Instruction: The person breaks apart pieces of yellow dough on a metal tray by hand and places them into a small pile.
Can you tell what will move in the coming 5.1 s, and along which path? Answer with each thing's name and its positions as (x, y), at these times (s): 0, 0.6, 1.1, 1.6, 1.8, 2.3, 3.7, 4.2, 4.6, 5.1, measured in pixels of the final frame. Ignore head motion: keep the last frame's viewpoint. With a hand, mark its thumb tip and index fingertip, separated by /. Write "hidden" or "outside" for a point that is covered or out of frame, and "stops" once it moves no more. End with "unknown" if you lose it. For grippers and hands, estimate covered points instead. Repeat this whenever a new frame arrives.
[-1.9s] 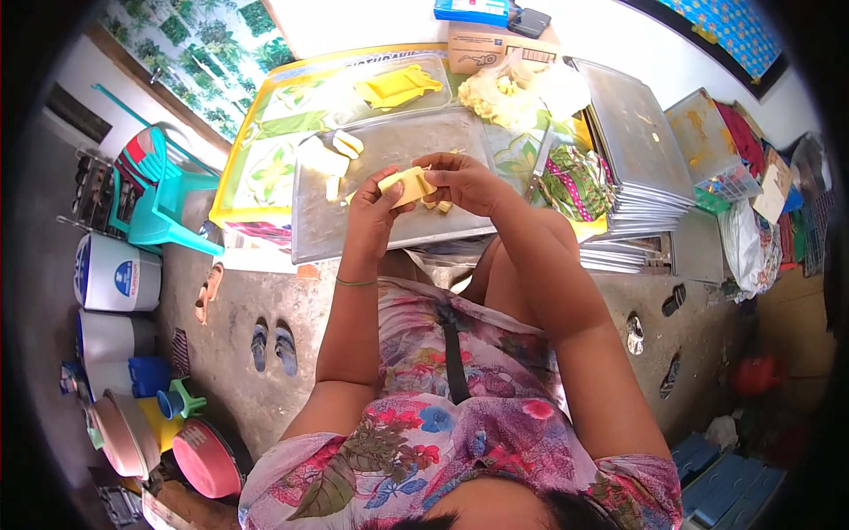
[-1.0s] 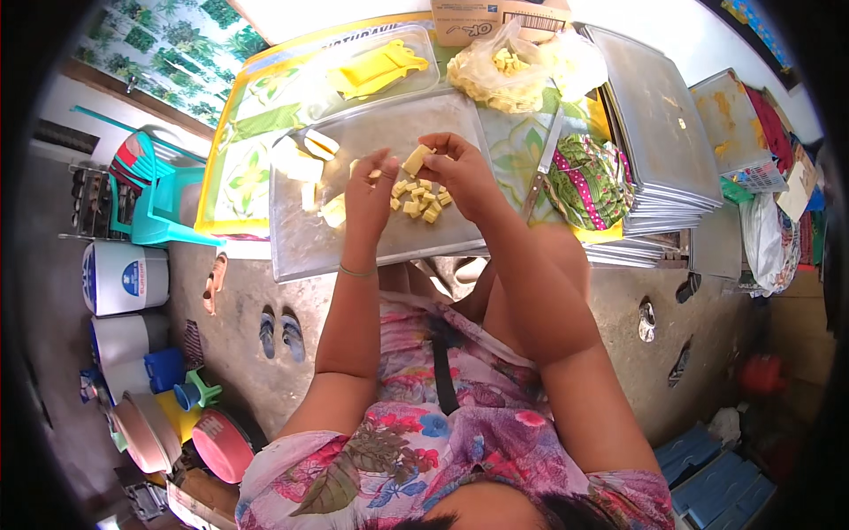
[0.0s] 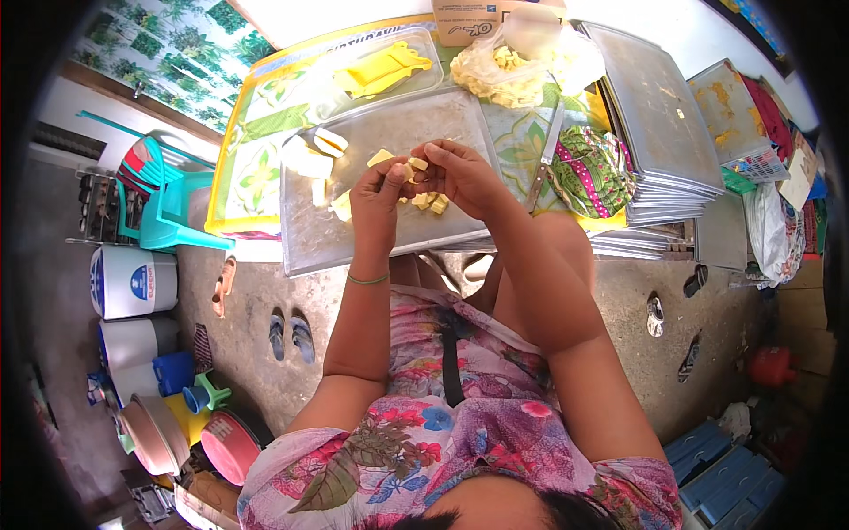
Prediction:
yellow scored dough slab: (379, 159) (379, 159) (379, 159) (379, 159) (379, 159) (387, 163) (404, 174) (412, 174) stops
left hand: (404, 166)/(406, 158) (400, 171)/(401, 162) (401, 165)/(410, 156) (406, 166)/(412, 155) (412, 183)/(417, 165) (386, 160)/(374, 146) (392, 167)/(396, 154) stops
right hand: (426, 156)/(419, 148) (424, 158)/(418, 151) (422, 160)/(415, 152) (422, 158)/(416, 157) (422, 176)/(420, 171) (441, 162)/(432, 154) (415, 171)/(410, 157) (418, 172)/(413, 159) (419, 172)/(413, 159) (419, 162)/(410, 153)

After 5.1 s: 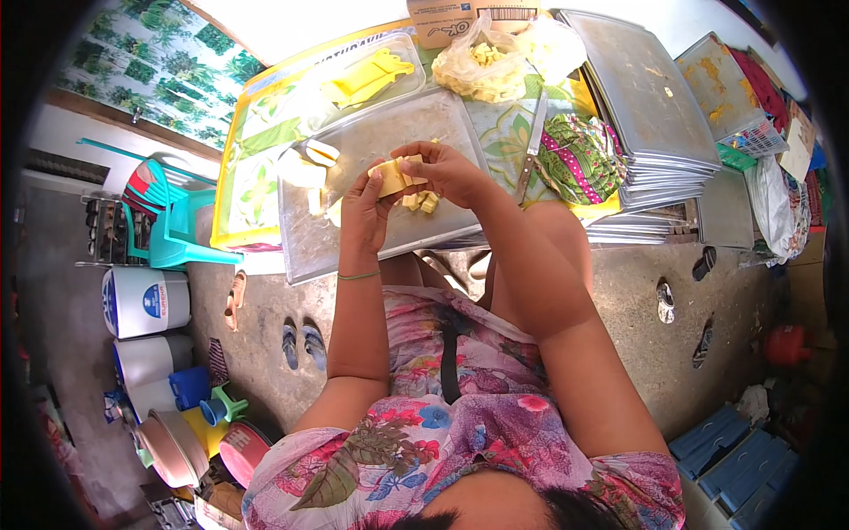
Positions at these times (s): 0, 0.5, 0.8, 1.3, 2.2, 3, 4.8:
left hand: (376, 169)/(386, 158) (387, 174)/(390, 161) (385, 174)/(390, 162) (394, 177)/(389, 163) (389, 171)/(390, 161) (391, 173)/(388, 164) (381, 170)/(390, 159)

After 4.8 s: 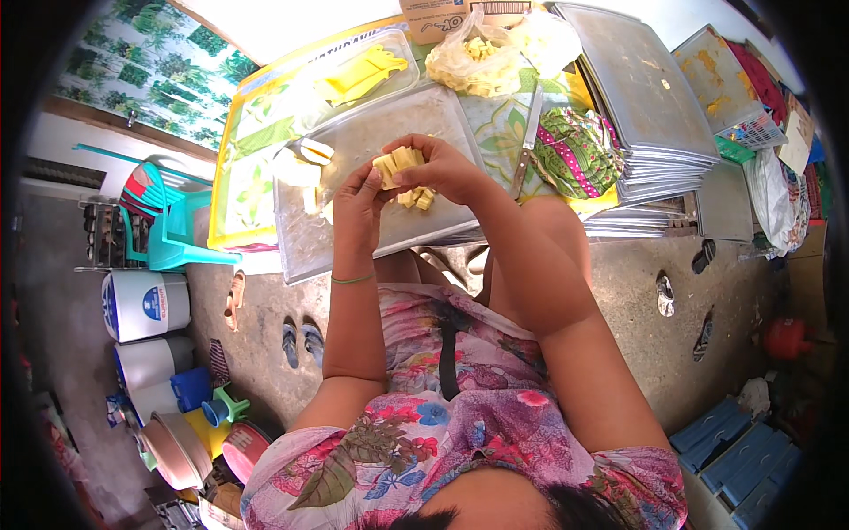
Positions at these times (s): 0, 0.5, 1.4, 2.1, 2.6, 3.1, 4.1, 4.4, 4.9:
yellow scored dough slab: (398, 166) (399, 163) (404, 167) (402, 169) (400, 170) (427, 147) (451, 145) stops
right hand: (396, 175)/(387, 151) (403, 169)/(391, 146) (396, 173)/(393, 157) (394, 177)/(390, 160) (393, 176)/(390, 159) (423, 154)/(428, 134) (407, 159)/(400, 151) stops

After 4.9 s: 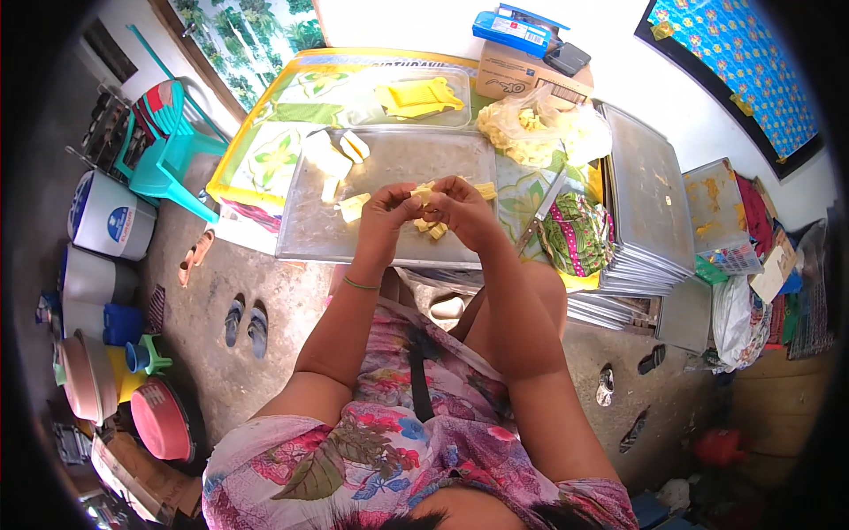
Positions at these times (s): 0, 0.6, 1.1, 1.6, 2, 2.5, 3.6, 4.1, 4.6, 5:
left hand: (413, 195)/(414, 185) (417, 197)/(420, 190) (419, 196)/(422, 190) (418, 197)/(420, 189) (393, 178)/(411, 182) (446, 168)/(439, 158) (440, 177)/(440, 173) (434, 182)/(432, 175) stops
right hand: (437, 193)/(436, 185) (434, 198)/(434, 190) (437, 196)/(437, 187) (435, 189)/(429, 186) (409, 204)/(408, 182) (480, 162)/(478, 147) (459, 180)/(462, 165) (459, 178)/(457, 165) (457, 177)/(452, 169) (457, 176)/(451, 174)

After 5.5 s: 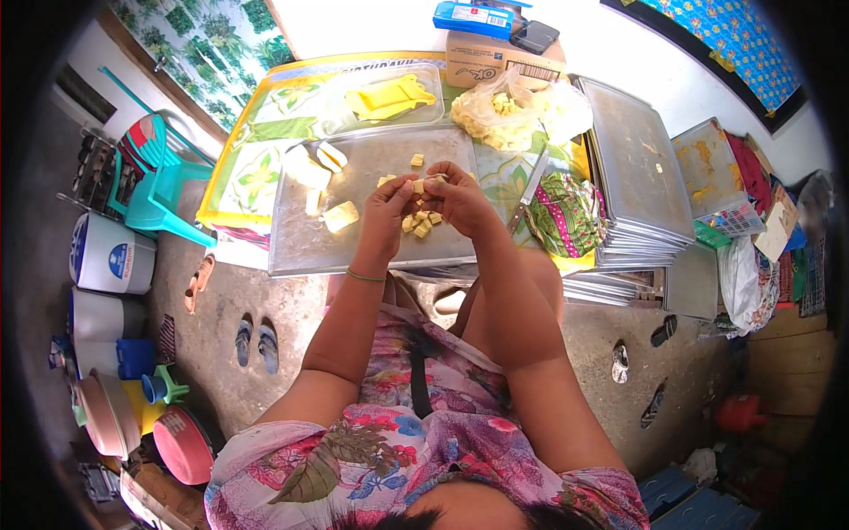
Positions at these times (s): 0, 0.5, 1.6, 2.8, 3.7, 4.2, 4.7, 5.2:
yellow scored dough slab: (463, 183) (463, 183) (463, 183) (463, 183) (463, 183) (463, 183) (463, 183) (442, 173)
left hand: (409, 182)/(416, 175) (406, 184)/(414, 180) (413, 193)/(416, 182) (425, 177)/(425, 169) (428, 170)/(427, 163) (422, 172)/(424, 166) (459, 188)/(452, 169) (447, 185)/(440, 161)
right hand: (430, 177)/(430, 170) (432, 173)/(428, 168) (420, 182)/(421, 186) (468, 150)/(458, 152) (437, 172)/(442, 161) (439, 171)/(438, 164) (476, 153)/(476, 141) (468, 157)/(469, 149)

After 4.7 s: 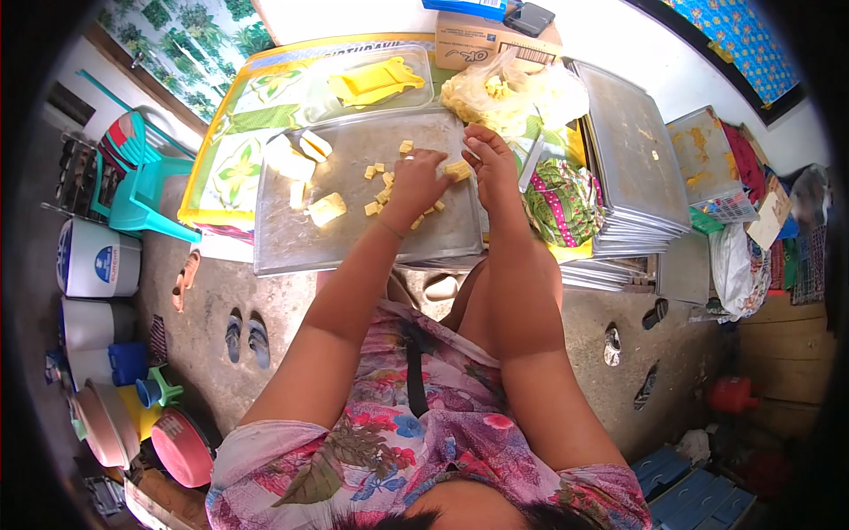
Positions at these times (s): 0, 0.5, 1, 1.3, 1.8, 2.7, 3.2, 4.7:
yellow scored dough slab: (458, 171) (436, 161) (407, 172) (402, 174) (407, 171) (400, 175) (406, 176) (395, 174)
left hand: (452, 175)/(444, 155) (440, 173)/(433, 147) (408, 176)/(404, 159) (404, 179)/(399, 165) (390, 171)/(391, 164) (403, 181)/(399, 164) (396, 179)/(397, 163) (398, 177)/(390, 164)
right hand: (470, 139)/(470, 126) (463, 144)/(463, 135) (429, 173)/(423, 144) (415, 180)/(410, 155) (425, 170)/(421, 153) (417, 165)/(412, 161) (417, 162)/(413, 161) (408, 182)/(410, 164)

